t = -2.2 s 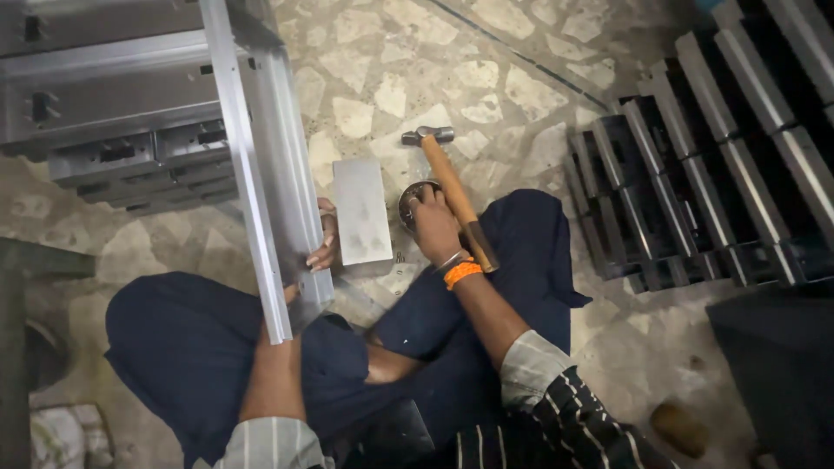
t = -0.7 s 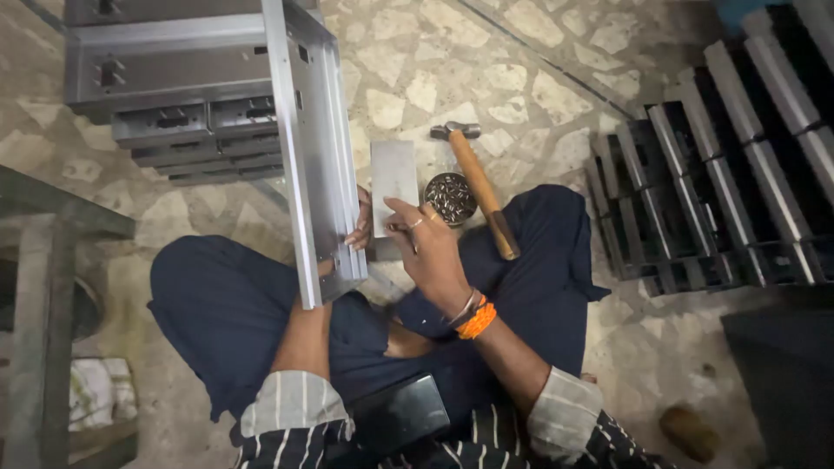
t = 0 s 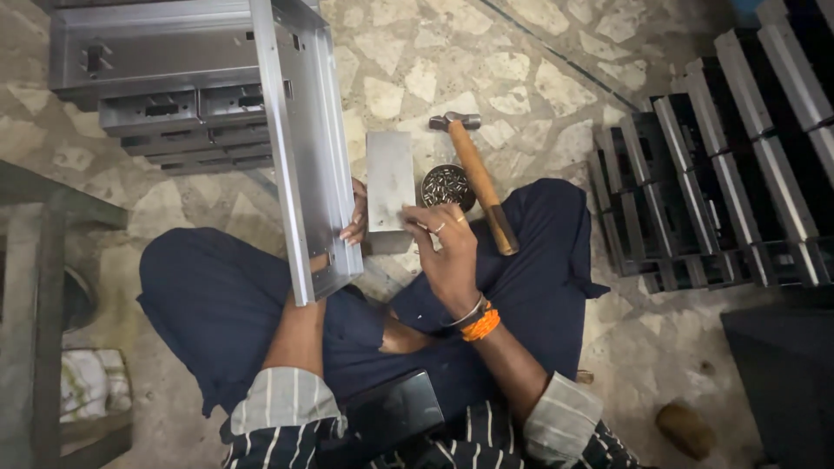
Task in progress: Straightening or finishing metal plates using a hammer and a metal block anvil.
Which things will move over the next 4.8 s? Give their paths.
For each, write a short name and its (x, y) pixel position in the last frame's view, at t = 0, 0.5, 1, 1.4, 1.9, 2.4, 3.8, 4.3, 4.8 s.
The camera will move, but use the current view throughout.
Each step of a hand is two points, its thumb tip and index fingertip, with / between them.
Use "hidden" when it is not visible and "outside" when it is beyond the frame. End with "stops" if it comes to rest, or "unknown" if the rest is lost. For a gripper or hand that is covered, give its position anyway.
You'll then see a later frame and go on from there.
long silver metal tray panel with cutouts: (308, 141) (313, 142) (324, 149) (327, 157) (323, 157) (330, 142) (376, 129) stops
rectangular steel anvil block: (391, 184) (391, 185) (389, 186) (391, 191) (387, 188) (389, 253) stops
left hand: (322, 191)/(358, 199) (353, 172)/(371, 201) (351, 164)/(381, 179) (336, 185)/(374, 186) (327, 184)/(368, 166) (303, 160)/(334, 150) (368, 162)/(357, 141) (371, 163)/(359, 139) (373, 165)/(361, 147)
right hand: (409, 227)/(406, 212) (361, 247)/(413, 202) (369, 240)/(413, 200) (374, 248)/(419, 209) (370, 249)/(417, 205) (427, 249)/(425, 236) stops

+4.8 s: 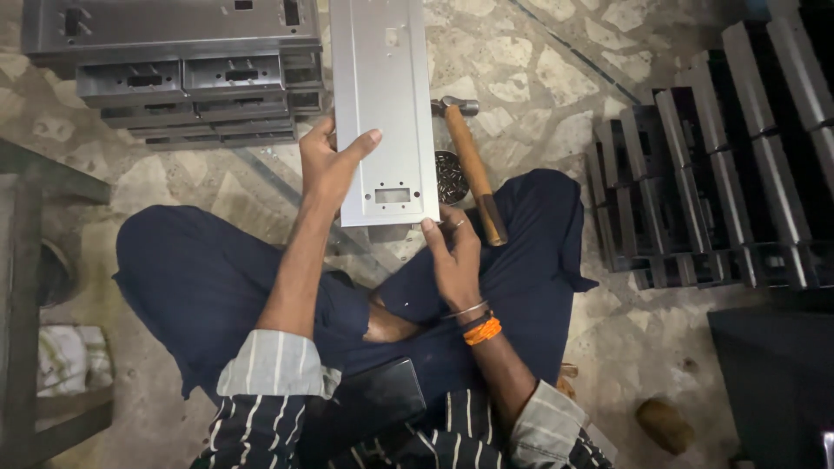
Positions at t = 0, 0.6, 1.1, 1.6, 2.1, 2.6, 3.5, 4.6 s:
wooden-handled hammer: (473, 163) (465, 158) (514, 126) (496, 234) (482, 211) (447, 251) (482, 218) (486, 209)
right hand: (428, 222)/(430, 209) (461, 169)/(473, 158) (480, 161)/(506, 140) (458, 267)/(476, 245) (456, 239)/(474, 202) (428, 265)/(447, 251) (432, 245)/(451, 236) (453, 200)/(469, 223)

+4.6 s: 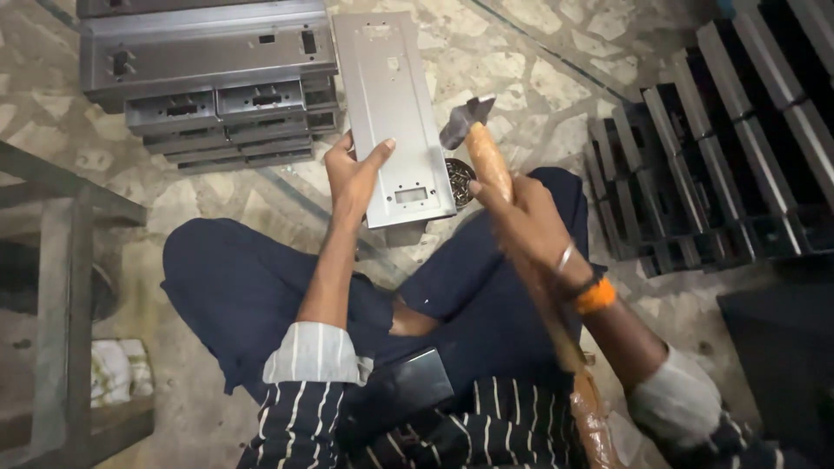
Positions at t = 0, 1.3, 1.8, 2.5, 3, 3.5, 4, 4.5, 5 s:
long silver metal tray panel with cutouts: (392, 117) (386, 115) (347, 109) (327, 138) (339, 143) (341, 139) (347, 139) (354, 144) (353, 147)
wooden-handled hammer: (502, 198) (479, 142) (501, 142) stops
left hand: (390, 145)/(379, 131) (382, 142)/(372, 127) (325, 145)/(362, 141) (330, 182)/(370, 184) (333, 182)/(377, 194) (331, 181)/(376, 189) (336, 191)/(378, 195) (343, 186)/(382, 195) (342, 186)/(380, 193)
right hand: (474, 186)/(489, 208) (468, 143)/(465, 127) (408, 149)/(403, 141) (453, 187)/(455, 170) (451, 178)/(451, 174) (447, 160)/(450, 160) (445, 163)/(448, 162) (410, 204)/(402, 191) (439, 197)/(437, 188)

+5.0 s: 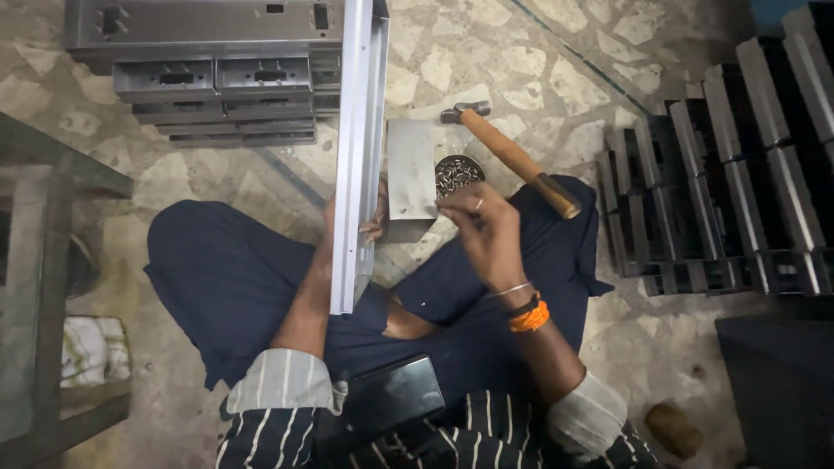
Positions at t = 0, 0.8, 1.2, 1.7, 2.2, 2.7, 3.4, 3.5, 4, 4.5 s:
long silver metal tray panel with cutouts: (358, 143) (364, 143) (389, 121) (410, 122) (411, 121) (412, 122) (411, 123) (408, 122) stops
wooden-handled hammer: (513, 156) (513, 156) (513, 156) (513, 156) (513, 156) (513, 156) (513, 156) (513, 156) (513, 129) (469, 267)
left hand: (343, 183)/(383, 193) (348, 180)/(385, 193) (356, 140)/(371, 160) (397, 145)/(387, 138) (398, 142)/(388, 134) (399, 144)/(392, 138) (400, 145)/(387, 135) (400, 146)/(387, 135) (397, 150)/(384, 145) (396, 152)/(383, 146)
right hand: (445, 212)/(444, 203) (435, 215)/(437, 187) (452, 228)/(443, 221) (439, 237)/(441, 216) (438, 235)/(442, 214) (440, 235)/(444, 215) (469, 198)/(468, 203) (481, 154)/(489, 153) (494, 123)/(510, 118) (458, 278)/(476, 256)

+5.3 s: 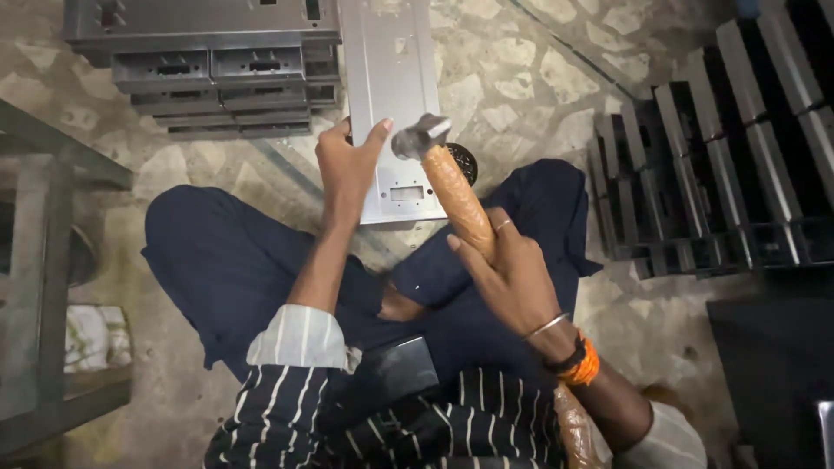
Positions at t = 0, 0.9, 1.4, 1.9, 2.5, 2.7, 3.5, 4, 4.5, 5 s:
long silver metal tray panel with cutouts: (395, 99) (395, 102) (397, 100) (393, 98) (394, 101) (395, 103) (399, 99) (401, 97) (376, 40) (434, 140)
wooden-handled hammer: (470, 221) (492, 212) (470, 227) (529, 197) (502, 195) (464, 217) (499, 134) (516, 144) stops
left hand: (387, 125)/(375, 122) (389, 125)/(375, 125) (388, 123)/(376, 121) (386, 123)/(374, 121) (385, 120)/(373, 120) (388, 121)/(372, 121) (387, 115)/(374, 114) (388, 117)/(381, 122) (363, 126)/(421, 120) (401, 148)/(437, 127)
right hand: (453, 243)/(476, 230) (477, 224)/(504, 218) (458, 246)/(485, 237) (490, 215)/(506, 202) (481, 210)/(494, 199) (450, 231)/(481, 233) (495, 146)/(493, 130) (425, 118)/(429, 123) (476, 89)/(479, 34) (487, 97)/(518, 21)

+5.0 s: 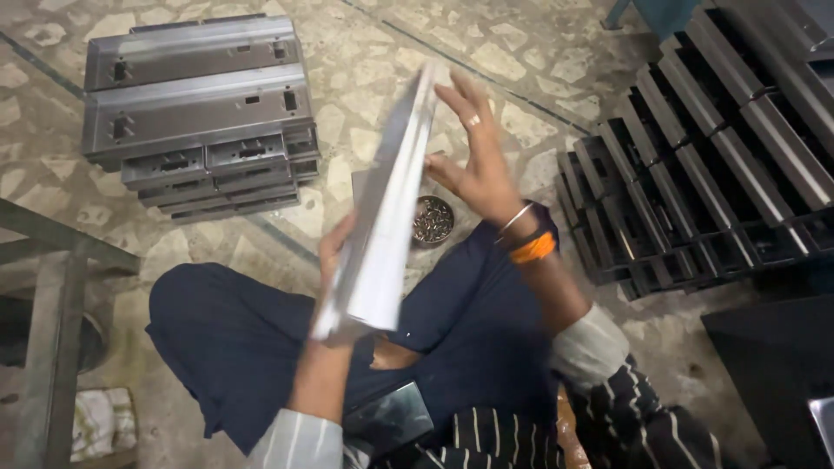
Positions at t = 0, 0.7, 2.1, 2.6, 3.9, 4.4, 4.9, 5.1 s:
long silver metal tray panel with cutouts: (384, 202) (404, 160) (365, 191) (359, 198) (331, 179) (323, 184) stops
left hand: (355, 213)/(390, 190) (341, 186)/(375, 169) (344, 213)/(351, 209) (334, 228)/(345, 214) (302, 224)/(335, 212) (303, 218)/(347, 199) (315, 216)/(348, 199) (335, 225)/(348, 199)
right hand: (425, 160)/(437, 99) (441, 260)/(419, 244) (408, 263)/(407, 233) (420, 224)/(418, 214) (406, 212)/(411, 208) (375, 248)/(371, 240) (369, 252)/(360, 237) (388, 242)/(382, 222)

